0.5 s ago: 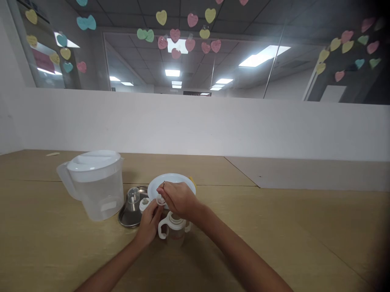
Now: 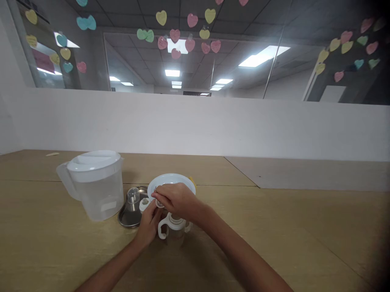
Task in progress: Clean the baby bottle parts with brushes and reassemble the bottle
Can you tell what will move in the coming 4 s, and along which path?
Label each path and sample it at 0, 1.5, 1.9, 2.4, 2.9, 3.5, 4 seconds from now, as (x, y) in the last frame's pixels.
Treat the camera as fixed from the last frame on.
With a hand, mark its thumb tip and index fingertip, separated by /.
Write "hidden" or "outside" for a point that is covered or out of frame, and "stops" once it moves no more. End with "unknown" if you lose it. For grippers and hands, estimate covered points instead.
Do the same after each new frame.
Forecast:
left hand: (164, 205)/(167, 207) (163, 205)/(166, 208) (163, 206)/(165, 208) (163, 207)/(163, 214) (162, 208)/(162, 215) (163, 208)/(164, 213) (166, 207)/(170, 210)
right hand: (152, 196)/(161, 201) (157, 200)/(165, 208) (156, 197)/(156, 200) (156, 203)/(159, 207) (160, 206)/(162, 210) (156, 202)/(163, 208) (162, 191)/(168, 200)

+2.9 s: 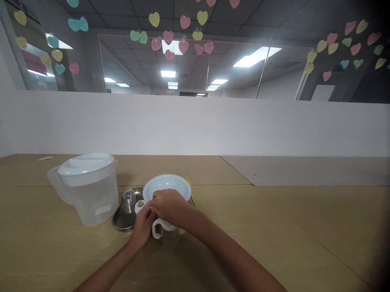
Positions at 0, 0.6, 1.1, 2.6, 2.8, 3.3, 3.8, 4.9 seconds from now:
thin wire straw brush: hidden hidden (157, 196) (167, 194) (167, 192) (162, 194) stops
clear straw with round valve disc: (152, 209) (153, 209) (159, 205) (155, 201) (159, 194) (166, 190) (168, 204) (162, 177)
left hand: (158, 209)/(157, 216) (159, 209)/(160, 214) (161, 208)/(165, 210) (159, 206)/(164, 204) (160, 206)/(162, 199) (152, 204)/(154, 197) (152, 207)/(157, 204) (157, 212)/(165, 214)
right hand: (154, 207)/(156, 211) (151, 203)/(157, 209) (155, 192)/(162, 201) (158, 206)/(154, 203) (159, 199)/(157, 198) (168, 191)/(163, 192) (172, 202)/(167, 202) (163, 180)/(163, 177)

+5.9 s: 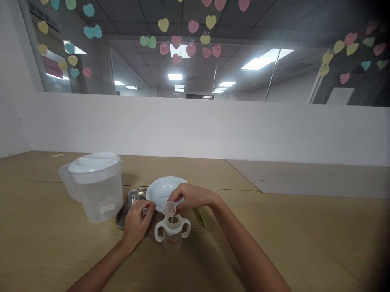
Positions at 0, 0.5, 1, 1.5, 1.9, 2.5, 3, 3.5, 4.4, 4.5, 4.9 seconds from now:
clear straw with round valve disc: (170, 209) (175, 222) stops
nipple with white screw collar: (145, 209) (145, 205) (143, 204) (142, 203) (152, 195) (159, 201) (157, 199) (162, 202) (163, 211) stops
left hand: (154, 205)/(155, 207) (144, 205)/(148, 196) unknown
right hand: (176, 215)/(169, 212) (175, 213)/(169, 208) (175, 212)/(167, 205) (175, 208)/(167, 203) (165, 212)/(157, 192) (153, 218)/(149, 196) (150, 216)/(148, 196) (158, 220)/(153, 197) (161, 230)/(153, 209) (160, 232)/(153, 211) (157, 230)/(153, 215)

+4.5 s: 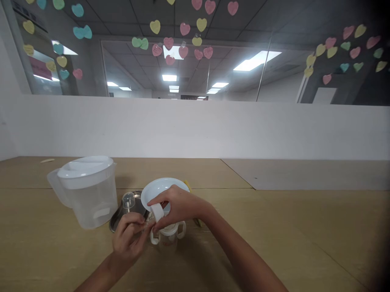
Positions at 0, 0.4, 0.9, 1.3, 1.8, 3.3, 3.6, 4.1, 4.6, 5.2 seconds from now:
nipple with white screw collar: (156, 213) (154, 215) (161, 207) (171, 192) (166, 211) (169, 217) (168, 223) (168, 221) (168, 220) (166, 218)
left hand: (148, 221)/(144, 228) (146, 223)/(143, 226) (153, 230)/(146, 213) (155, 232)/(153, 209) (165, 238)/(162, 213) (164, 232)/(162, 215) stops
right hand: (154, 234)/(147, 213) (151, 233)/(147, 217) (162, 217)/(154, 208) (167, 199)/(165, 195) (168, 220)/(163, 210) (171, 221)/(167, 212) (170, 225)/(164, 216) (161, 221)/(174, 213) (173, 211)/(167, 210) (166, 229)/(165, 212)

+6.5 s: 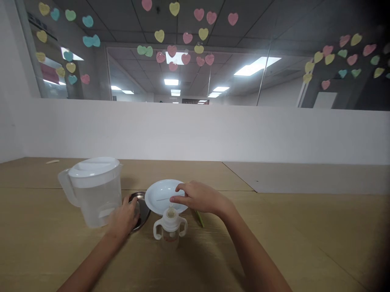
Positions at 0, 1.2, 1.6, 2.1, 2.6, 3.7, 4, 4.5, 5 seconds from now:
clear dome bottle cap: (133, 202) (170, 209) (171, 210) (172, 213) (171, 210) (173, 204) (170, 214) (174, 214) (174, 214)
left hand: (137, 210)/(138, 200) (170, 229)/(158, 199) (174, 235)/(165, 203) (173, 235)/(168, 208) stops
right hand: (171, 198)/(176, 193) (177, 229)/(164, 205) (179, 229)/(166, 208) (178, 231)/(169, 208) (178, 230)/(172, 206) (173, 218)/(171, 204) (173, 217)/(168, 207) (167, 218)/(174, 206) (168, 217)/(173, 207)

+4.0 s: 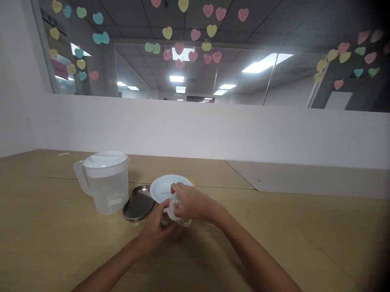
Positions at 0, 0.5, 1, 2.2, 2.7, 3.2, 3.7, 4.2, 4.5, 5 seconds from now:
clear dome bottle cap: (174, 204) (178, 204) (178, 204) (178, 203) (198, 194) (193, 195) (181, 197) (179, 195) (168, 191) (168, 191)
right hand: (177, 207)/(173, 198) (172, 208)/(178, 198) (172, 207)/(177, 199) (174, 206)/(177, 196) (192, 196)/(199, 184) (194, 194)/(194, 186) (187, 197)/(184, 198) (187, 198)/(182, 194) (172, 215)/(178, 204) (191, 205)/(191, 191)

